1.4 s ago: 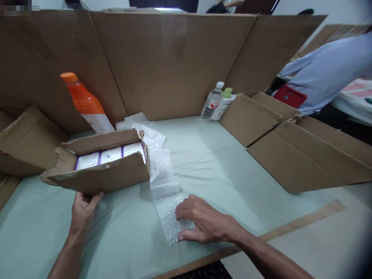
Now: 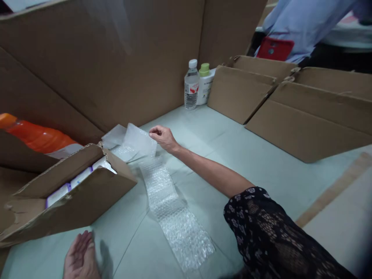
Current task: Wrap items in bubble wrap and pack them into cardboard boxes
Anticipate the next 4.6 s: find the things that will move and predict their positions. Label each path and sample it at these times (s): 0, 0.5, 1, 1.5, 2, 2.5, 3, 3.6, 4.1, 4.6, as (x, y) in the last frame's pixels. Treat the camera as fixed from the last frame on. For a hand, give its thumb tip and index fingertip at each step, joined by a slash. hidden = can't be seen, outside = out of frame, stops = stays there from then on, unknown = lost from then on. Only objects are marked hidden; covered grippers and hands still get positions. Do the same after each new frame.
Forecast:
long bubble wrap strip: (173, 213) (173, 213) (173, 182) (117, 133) (127, 136) stops
square bubble wrap sheet: (138, 142) (129, 208) (117, 266) (108, 260) (104, 250) (124, 237) (136, 240) (133, 241) (129, 254) (130, 242)
left hand: (93, 236)/(83, 231) (121, 240)/(120, 220) (108, 272)/(109, 251) (104, 274)/(100, 250) (92, 267)/(91, 247) outside/(123, 266) (124, 242)/(118, 221) (119, 277)/(111, 251) outside (104, 278)/(105, 270)
right hand: (149, 134)/(147, 134) (130, 266)/(129, 262) (166, 167)/(165, 168) (119, 142)/(120, 140) (137, 224)/(133, 228) (161, 238)/(152, 244) (133, 238)/(121, 226) (181, 229)/(163, 225) (164, 248)/(157, 234) (148, 217)/(147, 214)

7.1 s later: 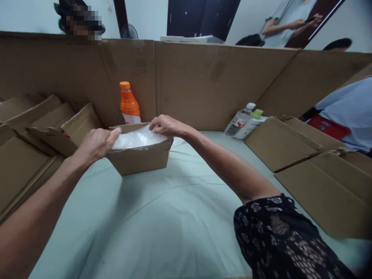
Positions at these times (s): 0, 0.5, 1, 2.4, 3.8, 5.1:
cardboard box with purple tissue packs: (141, 150) (141, 150) (141, 150) (196, 161) (268, 145) (268, 145)
square bubble wrap sheet: (138, 139) (142, 140) (138, 140) (193, 159) hidden hidden
left hand: (119, 131)/(114, 145) (131, 134)/(125, 144) (108, 163)/(99, 151) (182, 173)/(174, 159) (218, 230)/(220, 216) (83, 216)/(71, 202)
right hand: (155, 131)/(149, 132) (147, 130)/(152, 134) (172, 148)/(171, 139) (218, 193)/(229, 159) (228, 187)/(224, 178) (148, 220)/(146, 188)

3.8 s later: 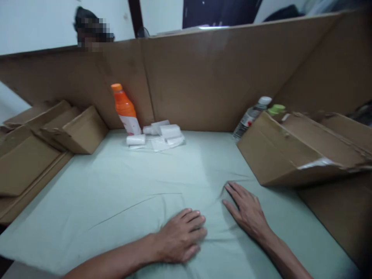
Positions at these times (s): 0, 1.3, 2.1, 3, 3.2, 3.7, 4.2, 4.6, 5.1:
long bubble wrap strip: (170, 132) (170, 132) (172, 129) (179, 205) (166, 213) (171, 245) (182, 243) (181, 244) (185, 212)
cardboard box with red snack packs: hidden (55, 183) (147, 151) (140, 154) stops
left hand: (199, 248)/(206, 231) (65, 207)/(61, 192) (135, 176)/(131, 172) (130, 181)/(121, 164) (136, 225)/(139, 200) (153, 277)/outside (157, 258)/(158, 225) outside (171, 220)/(172, 209)
right hand: (225, 199)/(222, 187) (124, 221)/(128, 188) (180, 136)/(181, 133) (190, 209)/(193, 215) (178, 221)/(182, 226) (186, 234)/(185, 222) (203, 194)/(210, 178) (195, 235)/(190, 221) (189, 265)/(186, 243)

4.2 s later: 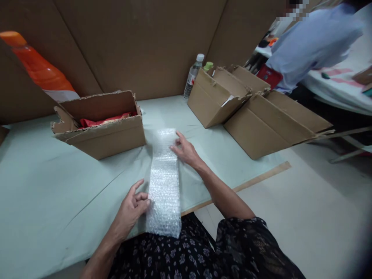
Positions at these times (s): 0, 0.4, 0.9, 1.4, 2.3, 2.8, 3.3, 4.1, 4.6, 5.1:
long bubble wrap strip: (164, 183) (164, 183) (162, 162) (159, 167) (155, 168) (153, 179) (148, 188) (146, 124) (111, 127) (116, 124)
cardboard box with red snack packs: (100, 126) (100, 126) (100, 126) (100, 126) (100, 126) (100, 126) (100, 126) (100, 126) (106, 126) (108, 124)
left hand: (149, 198)/(143, 182) (160, 219)/(162, 215) (151, 172)/(150, 166) (150, 189)/(154, 184) (152, 184)/(152, 174) (146, 183)/(143, 175) (145, 190)/(136, 171) (89, 149)/(69, 128) (88, 151)/(90, 144) (79, 153)/(49, 137)
right hand: (171, 145)/(173, 132) (172, 174)/(166, 168) (172, 190)/(166, 179) (168, 183)/(164, 179) (166, 183)/(161, 178) (162, 187)/(157, 180) (155, 194)/(152, 181) (153, 131)/(153, 129) (122, 125)/(122, 127) (143, 104)/(140, 103)

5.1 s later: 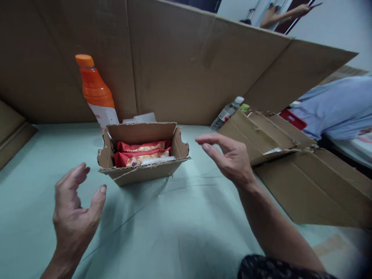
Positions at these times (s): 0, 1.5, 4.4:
long bubble wrap strip: (157, 160) (213, 211) hidden
cardboard box with red snack packs: (144, 155) (219, 208) outside
left hand: (108, 186)/(84, 164) (178, 226)/(170, 207) (75, 260)/(64, 240)
right hand: (195, 147)/(189, 143) (234, 232)/(234, 206) (161, 234)/(155, 204)

